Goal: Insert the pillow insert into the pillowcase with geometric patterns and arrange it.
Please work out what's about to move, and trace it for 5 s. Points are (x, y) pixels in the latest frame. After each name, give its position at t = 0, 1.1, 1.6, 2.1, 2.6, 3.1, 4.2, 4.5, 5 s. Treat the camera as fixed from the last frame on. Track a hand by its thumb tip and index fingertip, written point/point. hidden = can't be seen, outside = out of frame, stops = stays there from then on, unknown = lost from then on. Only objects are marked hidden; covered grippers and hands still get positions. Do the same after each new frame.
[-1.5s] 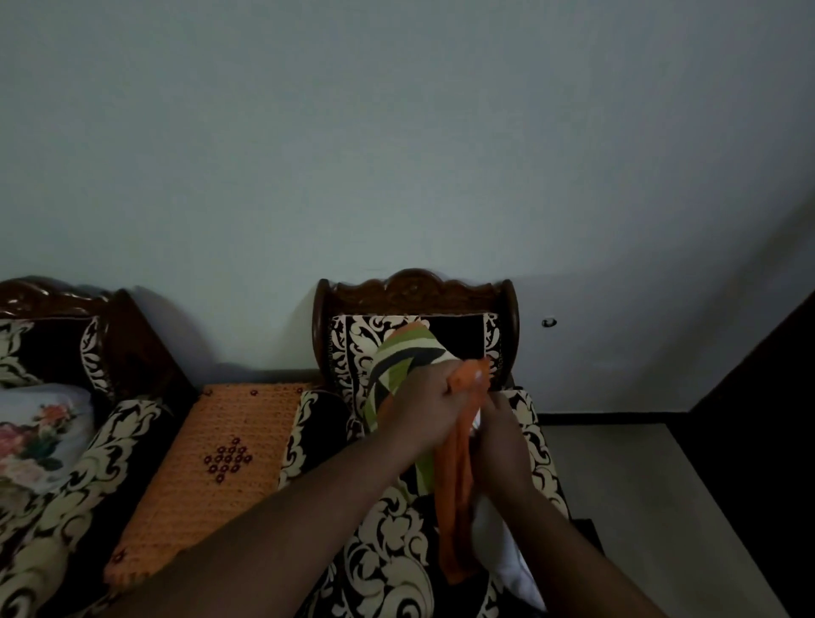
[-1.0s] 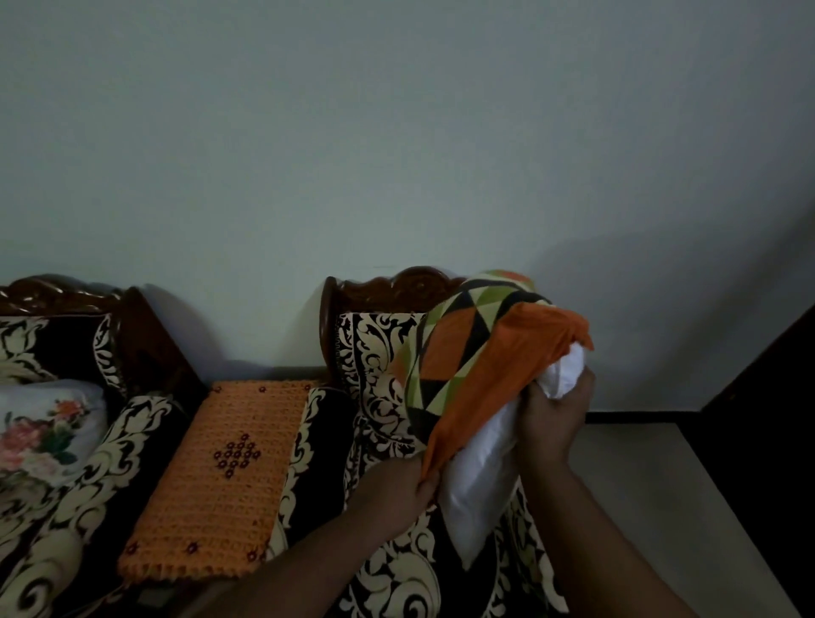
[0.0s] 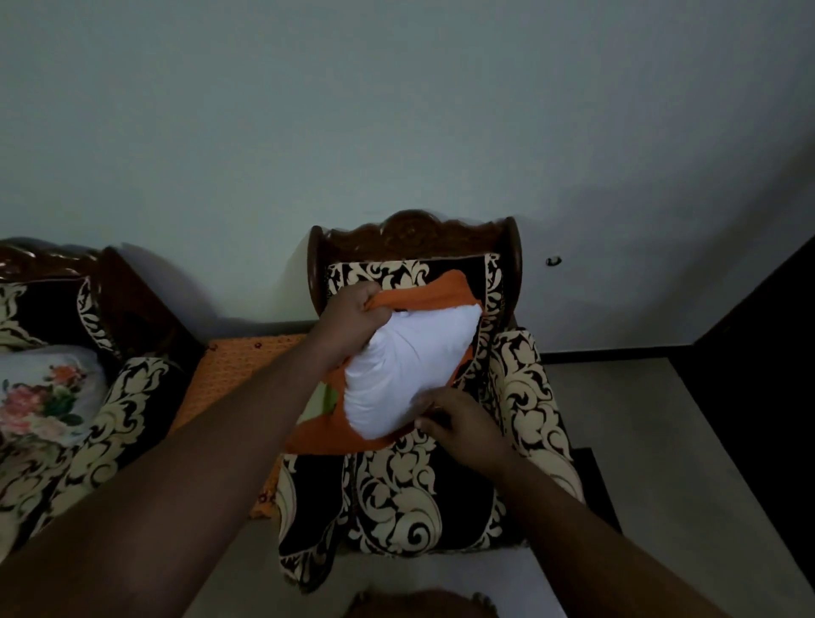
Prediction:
orange and green geometric pillowcase: (363, 382) (411, 438) (400, 471) (424, 479) (419, 481) (468, 456) (419, 492) (424, 468) (441, 467)
white pillow insert: (405, 363) (400, 374) (407, 401) (412, 397) (436, 400) (442, 382) (402, 480) (390, 492) (411, 461)
left hand: (386, 313)/(380, 318) (352, 383)/(357, 382) (358, 393)/(357, 394) (378, 418)/(381, 408) (369, 447)/(387, 440) (400, 467)/(394, 451) (345, 504)/(364, 454) (362, 529)/(362, 497) (388, 517)/(385, 509)
right hand: (416, 419)/(416, 402) (474, 449)/(486, 416) (495, 413)/(494, 416) (436, 365)/(451, 383) (440, 406)/(489, 387) (444, 383)/(480, 368) (437, 424)/(429, 411) (392, 483)/(412, 491) (462, 435)/(464, 450)

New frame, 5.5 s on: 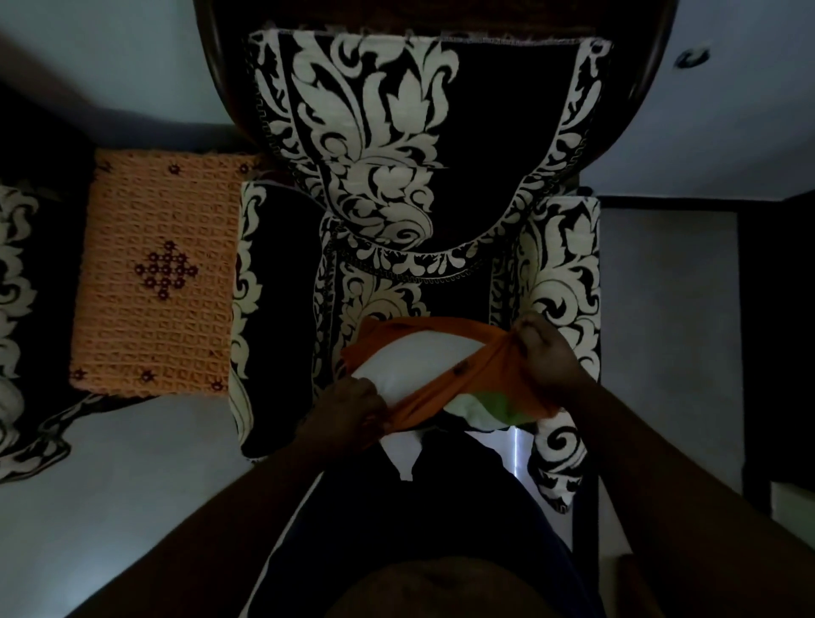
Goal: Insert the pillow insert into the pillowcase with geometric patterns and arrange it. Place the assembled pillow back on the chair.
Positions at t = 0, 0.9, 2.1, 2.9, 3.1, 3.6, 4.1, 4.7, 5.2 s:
orange and green geometric pillowcase: (452, 380) (449, 330) (428, 321) (425, 324) (425, 326) (419, 263) (420, 237) stops
left hand: (387, 426)/(382, 417) (381, 274)/(374, 263) (417, 338)/(406, 305) (394, 263)/(372, 247) (393, 266)/(362, 264) (343, 204)/(341, 214) (365, 193)/(349, 167) (365, 204)/(342, 198) (359, 187)/(343, 168)
right hand: (523, 327)/(513, 335) (513, 288)/(532, 288) (431, 341)/(453, 306) (467, 285)/(496, 275) (475, 299)/(508, 303) (505, 218)/(513, 217) (482, 196)/(505, 170) (478, 203)/(492, 175) (498, 187)/(510, 174)

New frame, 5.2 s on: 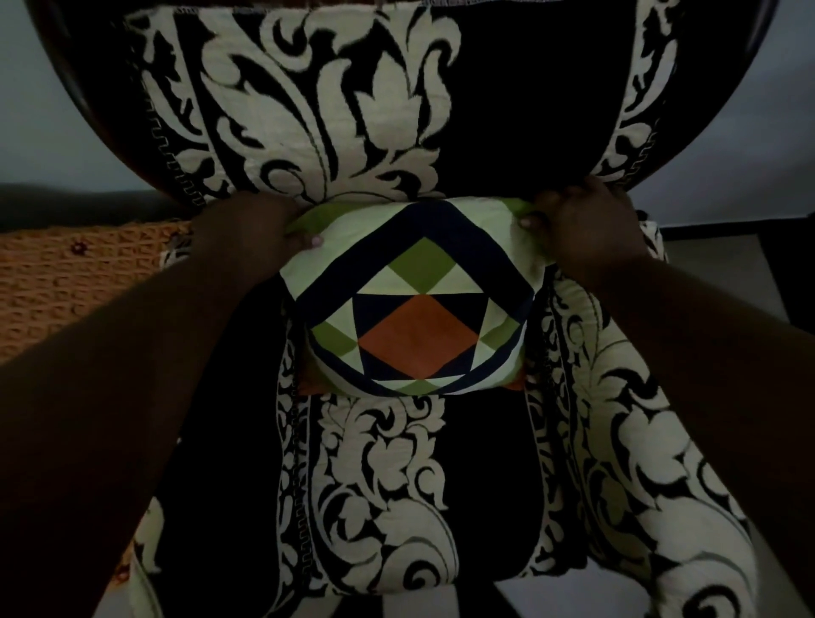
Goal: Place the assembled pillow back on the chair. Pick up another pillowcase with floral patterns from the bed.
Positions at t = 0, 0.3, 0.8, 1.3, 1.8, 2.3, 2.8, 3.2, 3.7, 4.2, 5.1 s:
orange and green geometric pillowcase: (418, 299) (419, 296) (427, 322) (427, 322) (427, 322) hidden hidden hidden hidden hidden hidden
left hand: (327, 237)/(302, 215) (312, 232)/(287, 216) (313, 294)/(286, 273) unknown
right hand: (530, 218)/(541, 199) (536, 211)/(547, 193) (506, 272)/(537, 242) unknown

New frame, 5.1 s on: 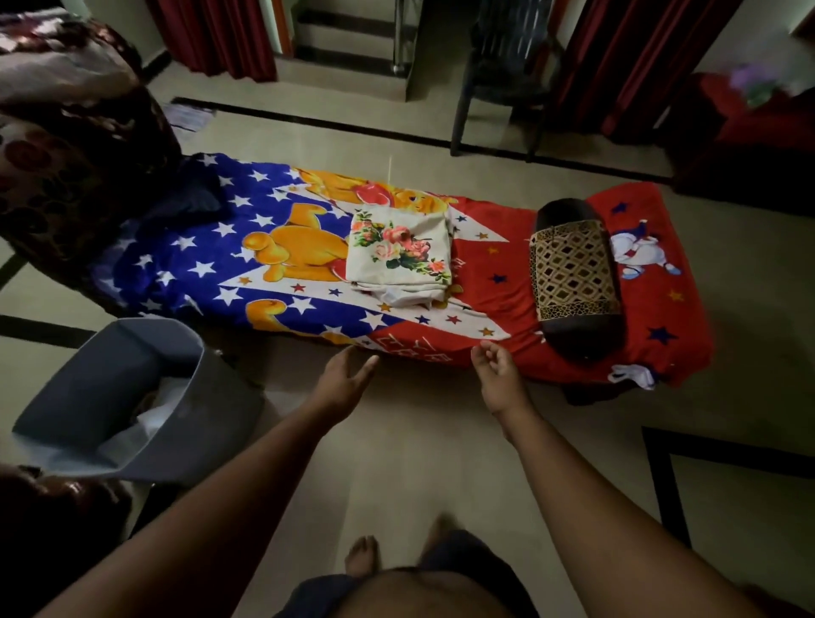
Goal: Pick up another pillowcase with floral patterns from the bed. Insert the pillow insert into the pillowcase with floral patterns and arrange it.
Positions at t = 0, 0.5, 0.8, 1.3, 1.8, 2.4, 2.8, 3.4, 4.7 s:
white floral pillowcase: (399, 251) (399, 251) (399, 251) (399, 251) (394, 233) (396, 216) (395, 224) (255, 482) outside
left hand: (379, 356)/(356, 342) (380, 261)/(357, 262) (368, 244)/(349, 251) (366, 264)/(347, 274) (375, 218)/(375, 224) (384, 143)/(364, 145) (331, 172)/(331, 169) (208, 556)/outside unknown
right hand: (471, 345)/(477, 342) (449, 250)/(453, 254) (430, 230)/(435, 233) (400, 228)/(406, 232) (374, 220)/(386, 214) (396, 164)/(386, 162) (355, 171)/(353, 169) (263, 404)/(264, 390) unknown

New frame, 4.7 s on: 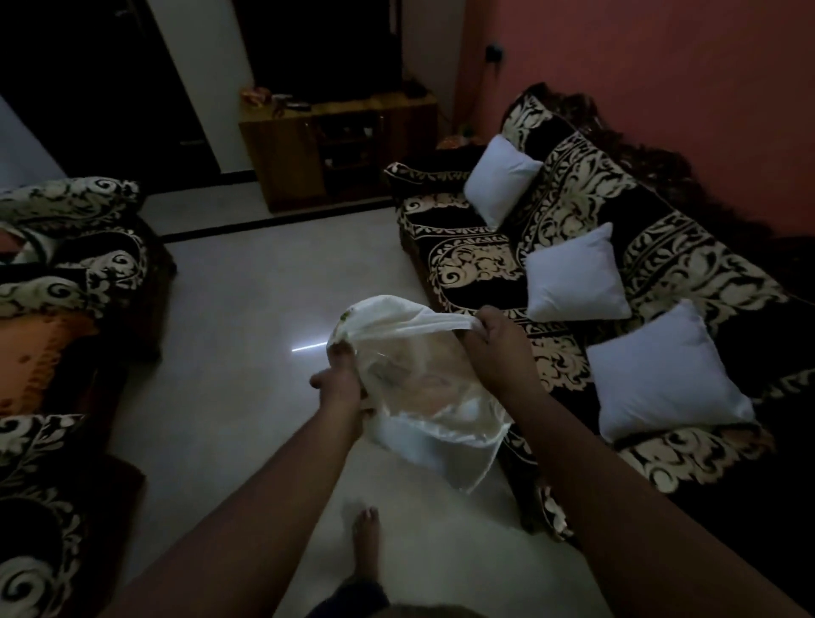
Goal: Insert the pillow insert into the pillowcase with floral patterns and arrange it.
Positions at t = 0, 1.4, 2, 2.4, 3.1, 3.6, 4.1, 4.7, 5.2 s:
white floral pillowcase: (418, 386) (399, 210) (389, 161) (407, 151) (409, 124) (421, 127) (426, 153) (448, 168) (446, 165)
left hand: (335, 340)/(338, 376) (372, 184)/(361, 152) (389, 86)/(394, 94) (394, 70)/(398, 70) (407, 76)/(410, 81) (408, 75)/(406, 78) (422, 89)/(418, 104) (450, 118)/(446, 128) (447, 118)/(445, 125)
right hand: (463, 329)/(472, 339) (414, 148)/(413, 143) (433, 142)/(444, 135) (420, 150)/(423, 158) (422, 87)/(423, 81) (451, 100)/(447, 107) (448, 124)/(454, 131) (484, 140)/(496, 149) (486, 164)/(512, 162)

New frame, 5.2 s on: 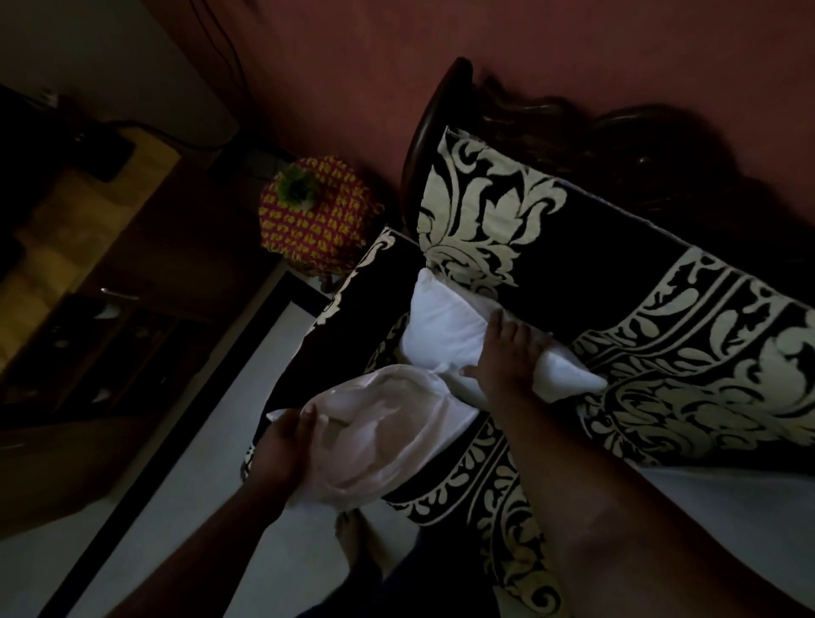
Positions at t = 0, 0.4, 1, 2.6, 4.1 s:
white floral pillowcase: (376, 436) (343, 468) (269, 542) outside outside
white pillow insert: (484, 342) (490, 380) (500, 586) outside outside
left hand: (308, 407)/(320, 432) (280, 422)/(292, 445) (207, 477)/(229, 481) outside outside
right hand: (456, 376)/(499, 319) (485, 389)/(483, 378) outside outside unknown

